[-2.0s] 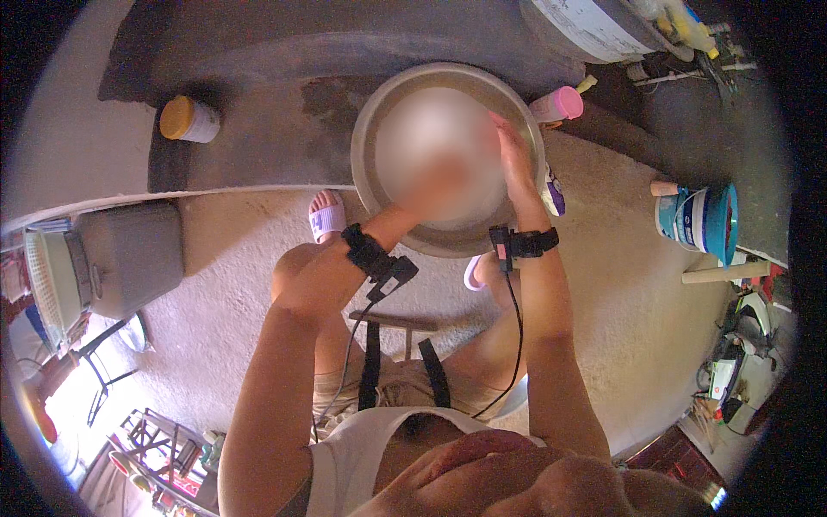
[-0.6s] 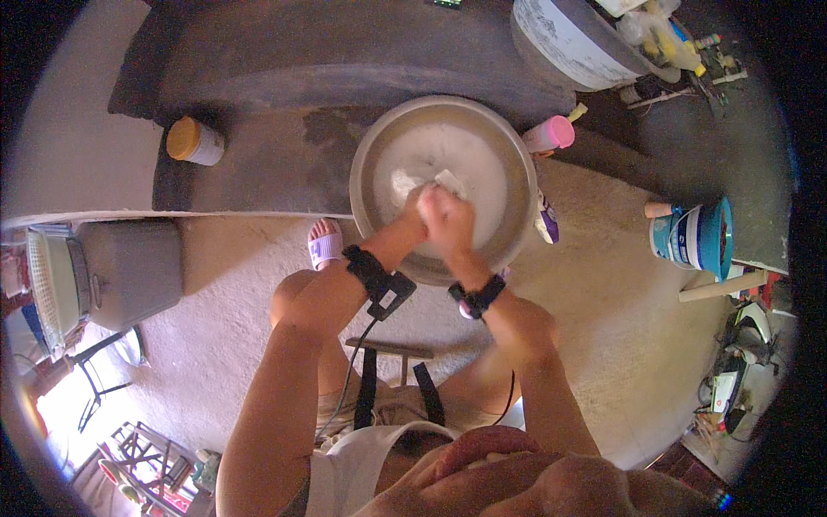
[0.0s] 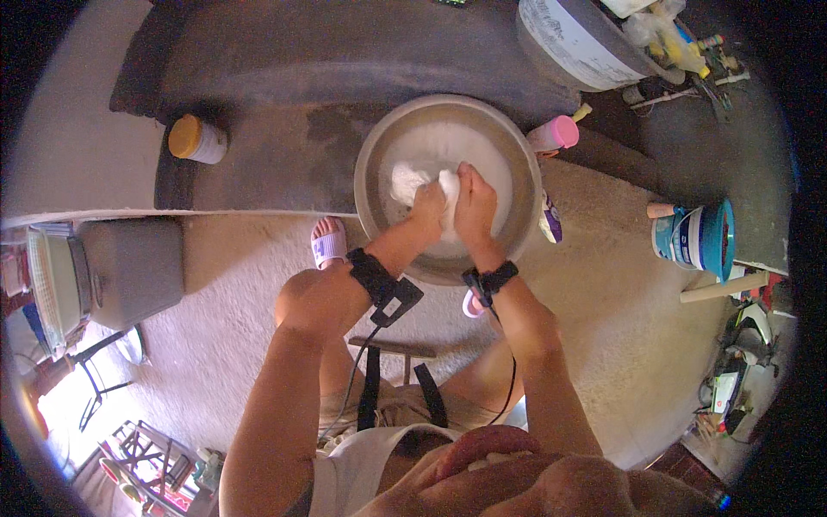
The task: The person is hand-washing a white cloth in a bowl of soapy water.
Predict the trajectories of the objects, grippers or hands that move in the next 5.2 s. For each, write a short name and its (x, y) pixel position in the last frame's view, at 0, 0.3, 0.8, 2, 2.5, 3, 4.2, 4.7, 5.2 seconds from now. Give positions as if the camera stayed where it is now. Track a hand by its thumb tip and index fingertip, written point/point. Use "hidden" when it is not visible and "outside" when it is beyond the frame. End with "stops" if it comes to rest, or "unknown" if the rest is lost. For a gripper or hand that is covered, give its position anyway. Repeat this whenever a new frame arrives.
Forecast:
white cloth: (432, 189) (457, 194) (448, 193) (484, 208) (456, 194) (457, 191) (469, 193) (471, 187) (451, 187)
left hand: (475, 198)/(480, 195) (473, 194)/(482, 196) (471, 205)/(473, 198) (497, 183)/(513, 191) (477, 217)/(477, 202) (477, 189)/(492, 193) (452, 146)/(483, 158) (447, 151)/(480, 166) (438, 188)/(449, 186)
right hand: (482, 182)/(481, 188) (486, 175)/(487, 186) (478, 178)/(478, 187) (522, 179)/(518, 177) (476, 191)/(477, 182) (477, 199)/(466, 191) (492, 210)/(485, 205) (481, 190)/(485, 175) (448, 194)/(453, 199)

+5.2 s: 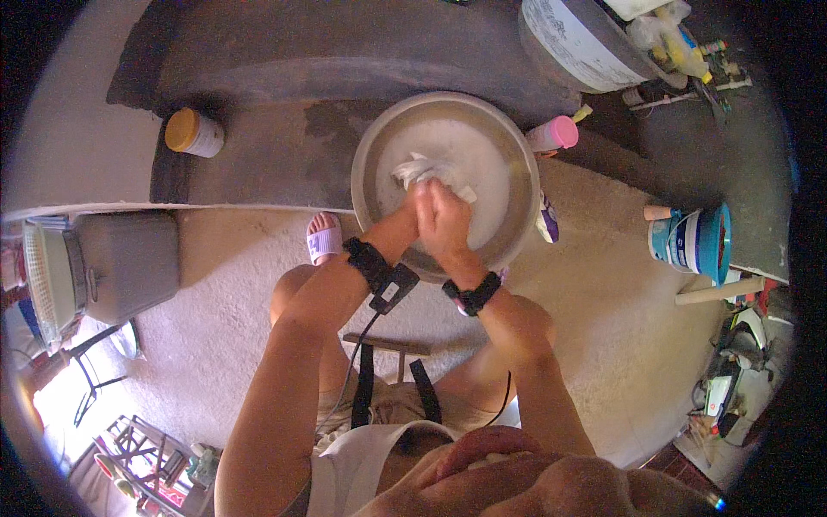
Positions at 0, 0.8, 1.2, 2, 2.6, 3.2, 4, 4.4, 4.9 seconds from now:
white cloth: (425, 177) (428, 174) (430, 172) (419, 178) (431, 185) (448, 200) (437, 183) (428, 180) (448, 189)
left hand: (413, 178)/(425, 176) (444, 183)/(451, 187) (430, 156)/(451, 166) (434, 174)/(449, 172) (444, 176)/(459, 178) (457, 201)/(463, 192) (444, 150)/(464, 170) (436, 182)/(451, 183) (446, 165)/(457, 164)
right hand: (421, 185)/(426, 190) (475, 165)/(475, 159) (428, 195)/(428, 191) (441, 182)/(437, 174) (464, 179)/(461, 166) (481, 173)/(478, 163) (456, 193)/(462, 166) (423, 197)/(417, 180) (477, 167)/(475, 151)

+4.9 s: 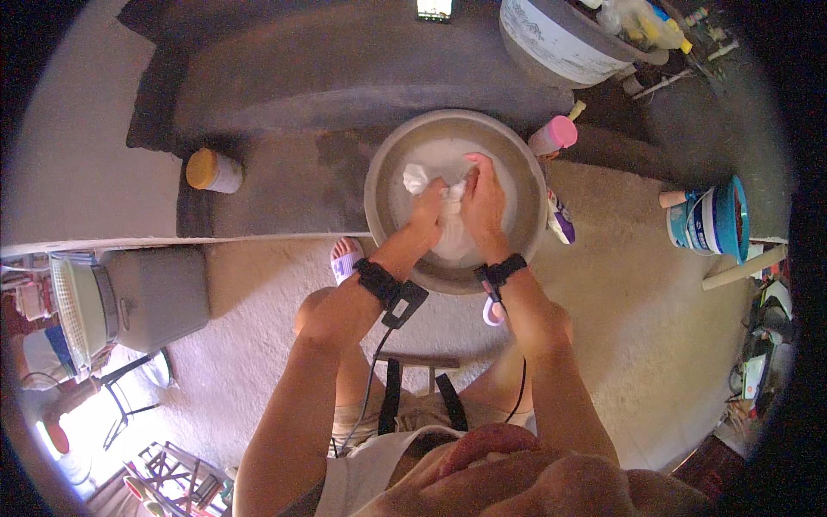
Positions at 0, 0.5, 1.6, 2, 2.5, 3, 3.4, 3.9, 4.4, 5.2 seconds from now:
white cloth: (445, 202) (438, 203) (453, 212) (436, 200) (425, 190) (457, 209) (445, 202) (422, 197) (411, 194) (397, 191)
left hand: (439, 178)/(450, 176) (424, 168)/(450, 175) (444, 192)/(449, 192) (438, 185)/(441, 183) (442, 183)/(447, 181) (467, 208)/(459, 200) (444, 207)/(442, 191) (427, 172)/(449, 182) (458, 218)/(445, 215) (441, 204)/(438, 189)
right hand: (469, 176)/(464, 161) (437, 211)/(433, 198) (462, 179)/(455, 171) (453, 182)/(447, 175) (436, 192)/(428, 185) (475, 177)/(471, 172) (463, 169)/(460, 160) (441, 209)/(440, 191) (449, 187)/(452, 192) (430, 188)/(436, 191)

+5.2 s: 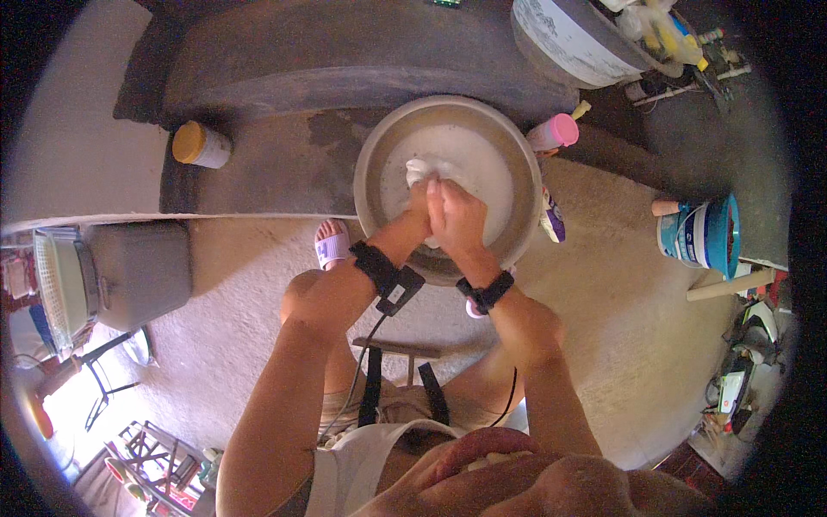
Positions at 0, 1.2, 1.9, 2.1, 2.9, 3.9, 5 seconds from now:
white cloth: (424, 180) (462, 191) (465, 191) (498, 204) (472, 190) (467, 188) (491, 202)
left hand: (464, 200)/(464, 184) (474, 218)/(474, 201) (473, 185)/(480, 186) (491, 204)/(492, 195) (478, 178)/(485, 188) (472, 186)/(479, 181) (476, 181)/(474, 183)
right hand: (461, 183)/(465, 187) (466, 189)/(471, 196) (485, 184)/(484, 167) (511, 181)/(509, 166) (492, 183)/(487, 175) (489, 175)/(484, 167) (509, 171)/(513, 159)

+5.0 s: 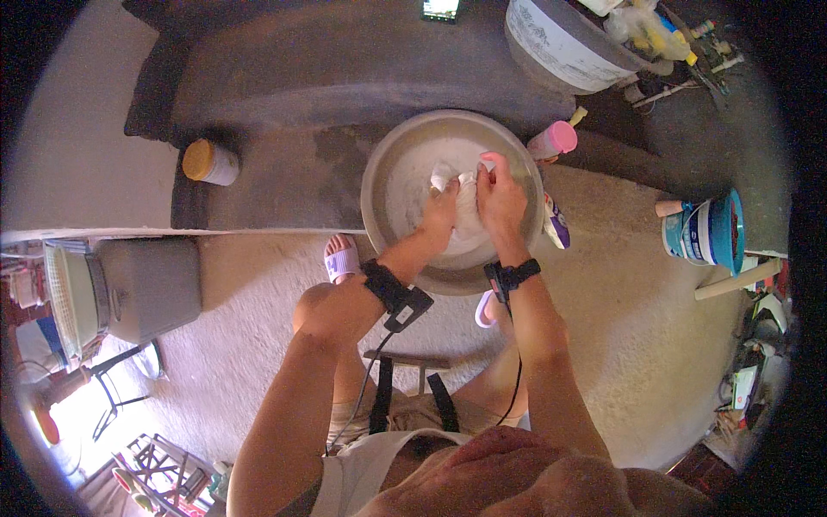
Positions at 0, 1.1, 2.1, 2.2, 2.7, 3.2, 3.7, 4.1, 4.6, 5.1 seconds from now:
white cloth: (464, 200) (450, 221) (435, 196) (444, 214) (460, 213) (422, 198) (439, 211) (417, 197) (452, 219) (453, 216)
left hand: (447, 181)/(445, 183) (452, 206)/(449, 187) (444, 180)/(442, 173) (451, 187)/(445, 173) (453, 185)/(445, 174) (438, 179)/(441, 181) (417, 160)/(417, 153) (443, 188)/(443, 183) (467, 205)/(465, 190) (450, 179)/(441, 182)
right hand: (478, 167)/(481, 154) (446, 178)/(449, 191) (442, 181)/(440, 191) (449, 174)/(447, 185) (463, 173)/(459, 182) (430, 187)/(436, 191) (453, 197)/(465, 184) (409, 209)/(422, 199) (451, 183)/(459, 196) (478, 162)/(479, 173)

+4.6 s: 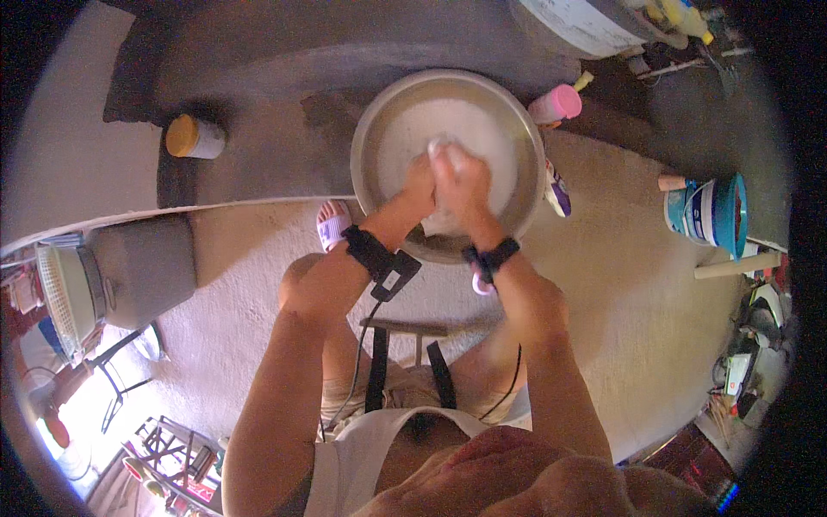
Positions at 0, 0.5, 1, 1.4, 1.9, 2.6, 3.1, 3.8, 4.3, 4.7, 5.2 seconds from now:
white cloth: (439, 184) (439, 180) (443, 155) (428, 177) (429, 177) (421, 204) (438, 205) (409, 167) (423, 164) (399, 166) (414, 171)
left hand: (455, 168)/(452, 152) (435, 141)/(426, 144) (402, 132)/(389, 107) (357, 151)/(367, 137) (395, 183)/(386, 151) (415, 211)/(411, 178) (414, 197)/(404, 182) (414, 175)/(430, 173) (425, 151)/(427, 147) (402, 154)/(406, 155) (422, 138)/(438, 146)
right hand: (435, 146)/(445, 159) (464, 122)/(466, 134) (519, 117)/(528, 116) (498, 181)/(497, 160) (467, 179)/(464, 153) (423, 187)/(438, 163) (444, 174)/(447, 170) (399, 164)/(424, 142) (444, 146)/(462, 147) (428, 161)/(450, 137) (414, 160)/(424, 148)

